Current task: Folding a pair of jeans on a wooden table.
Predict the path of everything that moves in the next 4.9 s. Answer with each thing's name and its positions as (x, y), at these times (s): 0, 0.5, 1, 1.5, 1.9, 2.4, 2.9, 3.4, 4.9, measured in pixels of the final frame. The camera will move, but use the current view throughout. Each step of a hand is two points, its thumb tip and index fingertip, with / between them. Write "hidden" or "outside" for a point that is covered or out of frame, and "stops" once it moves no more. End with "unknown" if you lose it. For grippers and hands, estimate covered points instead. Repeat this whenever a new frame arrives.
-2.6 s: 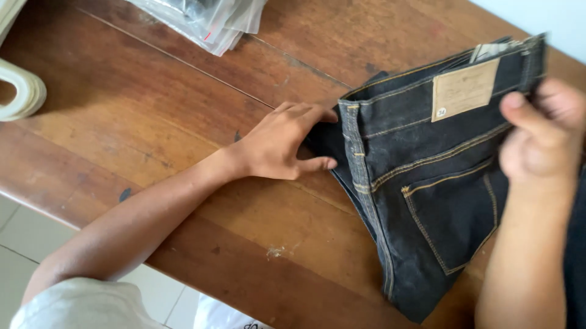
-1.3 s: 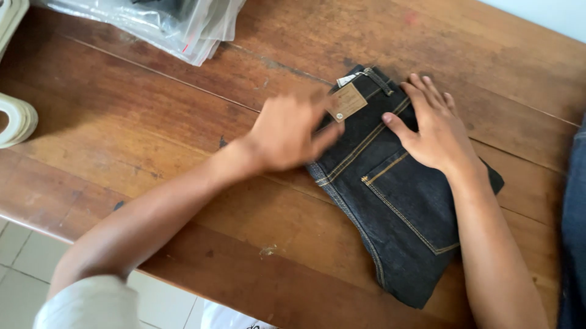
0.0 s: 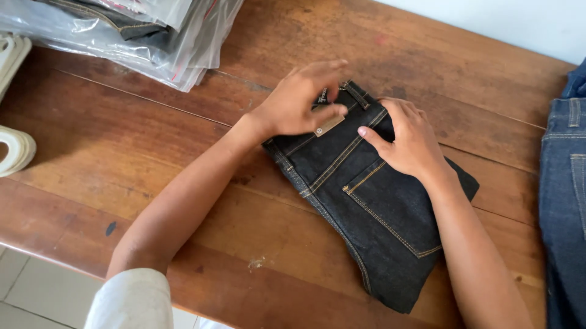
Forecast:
black folded jeans with tags: (375, 187) (371, 190) (369, 194) (370, 197) (371, 196) (373, 196) (374, 195) (375, 195) (360, 183)
left hand: (340, 112)/(336, 94) (333, 94)/(337, 86) (327, 65)/(329, 67) (347, 66)/(353, 26) (345, 111)/(348, 85) (347, 126)/(357, 82) (357, 133)/(375, 91) (360, 143)/(356, 134) (324, 106)/(305, 112)
right hand: (359, 133)/(378, 106) (362, 134)/(376, 107) (361, 133)/(375, 108) (361, 134)/(376, 110) (373, 133)/(376, 104) (362, 133)/(372, 96) (360, 129)/(380, 98) (370, 125)/(382, 114) (384, 140)/(395, 125)

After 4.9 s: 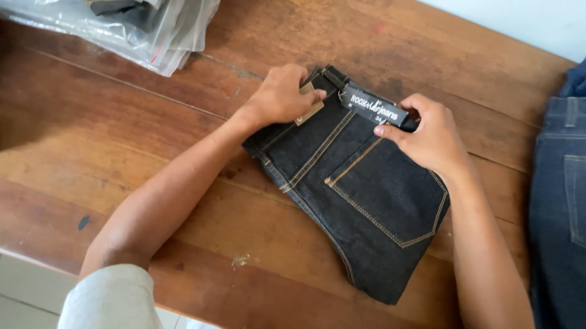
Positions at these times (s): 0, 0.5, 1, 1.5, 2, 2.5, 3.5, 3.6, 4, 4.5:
black folded jeans with tags: (355, 178) (355, 175) (350, 163) (353, 160) (349, 153) (350, 157) (263, 178) (229, 183) (136, 181) (95, 167)
left hand: (320, 95)/(300, 100) (317, 92)/(290, 87) (306, 82)/(285, 78) (311, 97)/(284, 75) (303, 82)/(284, 54) (346, 141)/(354, 95) (265, 169)/(270, 114) (229, 174)/(235, 121) (127, 218)/(110, 168) (91, 213)/(75, 164)
right hand: (382, 134)/(395, 117) (399, 165)/(432, 164) (397, 122)/(417, 129) (362, 127)/(396, 93) (393, 115)/(427, 83) (355, 146)/(392, 94) (310, 180)/(328, 113) (288, 199)/(288, 132) (201, 181)/(188, 129) (166, 154)/(157, 110)

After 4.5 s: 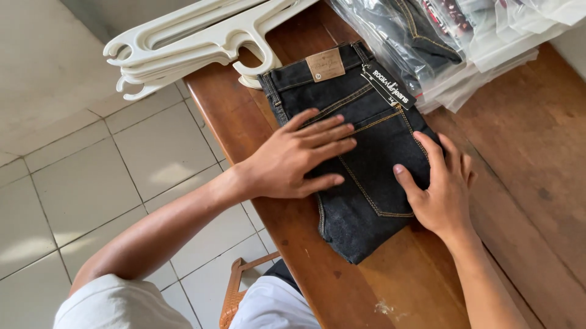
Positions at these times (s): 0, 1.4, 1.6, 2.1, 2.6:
black folded jeans with tags: (353, 146) (342, 120) (337, 104) (325, 91) (334, 94)
stack of white plastic hangers: (215, 38) (202, 32) (203, 33) (193, 38) (198, 36)
left hand: (339, 178)/(352, 137) (240, 85)/(241, 54) (241, 85)/(244, 56) (251, 86)/(249, 54) (275, 106)/(276, 67)
right hand: (398, 170)/(418, 136) (397, 134)/(413, 111) (390, 119)/(403, 95) (376, 105)/(392, 83) (371, 134)/(407, 104)

